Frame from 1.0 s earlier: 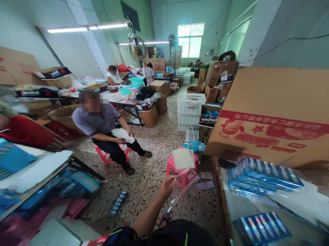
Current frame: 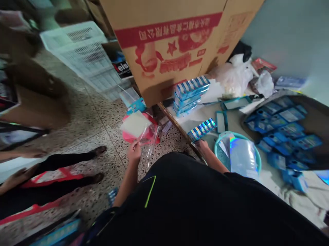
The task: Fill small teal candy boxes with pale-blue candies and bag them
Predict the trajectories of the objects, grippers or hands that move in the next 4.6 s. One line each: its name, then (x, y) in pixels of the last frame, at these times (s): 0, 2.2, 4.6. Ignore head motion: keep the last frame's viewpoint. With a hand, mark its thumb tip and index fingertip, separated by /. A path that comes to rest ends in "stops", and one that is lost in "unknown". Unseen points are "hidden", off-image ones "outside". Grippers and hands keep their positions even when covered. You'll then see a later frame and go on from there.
clear plastic bag: (148, 142) (155, 141) (147, 152)
display pack of teal candy boxes: (202, 129) (198, 134) (167, 172)
left hand: (139, 142)/(139, 141) (148, 138)/(151, 138) (121, 134)/(124, 139)
right hand: (196, 137)/(196, 138) (197, 151)/(189, 151) (165, 146)/(159, 157)

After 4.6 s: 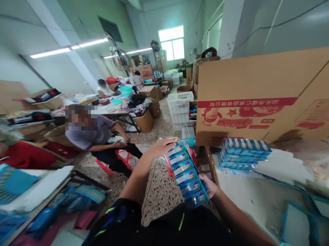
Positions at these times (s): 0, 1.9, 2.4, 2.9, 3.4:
display pack of teal candy boxes: (187, 175) (179, 178) stops
left hand: (176, 144)/(176, 149) (180, 153)/(180, 154) (177, 158)/(180, 157) (171, 158)/(171, 158) (168, 155)/(168, 155)
right hand: (194, 173)/(185, 180) (189, 159)/(184, 154) (188, 155)/(188, 149) (186, 158)/(187, 151) (185, 157)/(186, 150)

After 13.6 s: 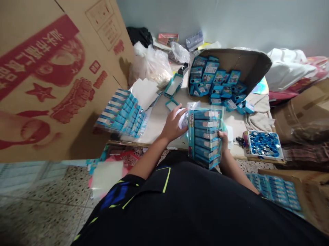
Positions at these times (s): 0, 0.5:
clear plastic bag: (206, 133) (185, 145)
display pack of teal candy boxes: (206, 137) (187, 148)
shiny holographic sheet: (187, 118) (161, 133)
left hand: (190, 126)/(186, 110) (163, 145)/(154, 134)
right hand: (217, 133)/(208, 130) (194, 141)/(186, 136)

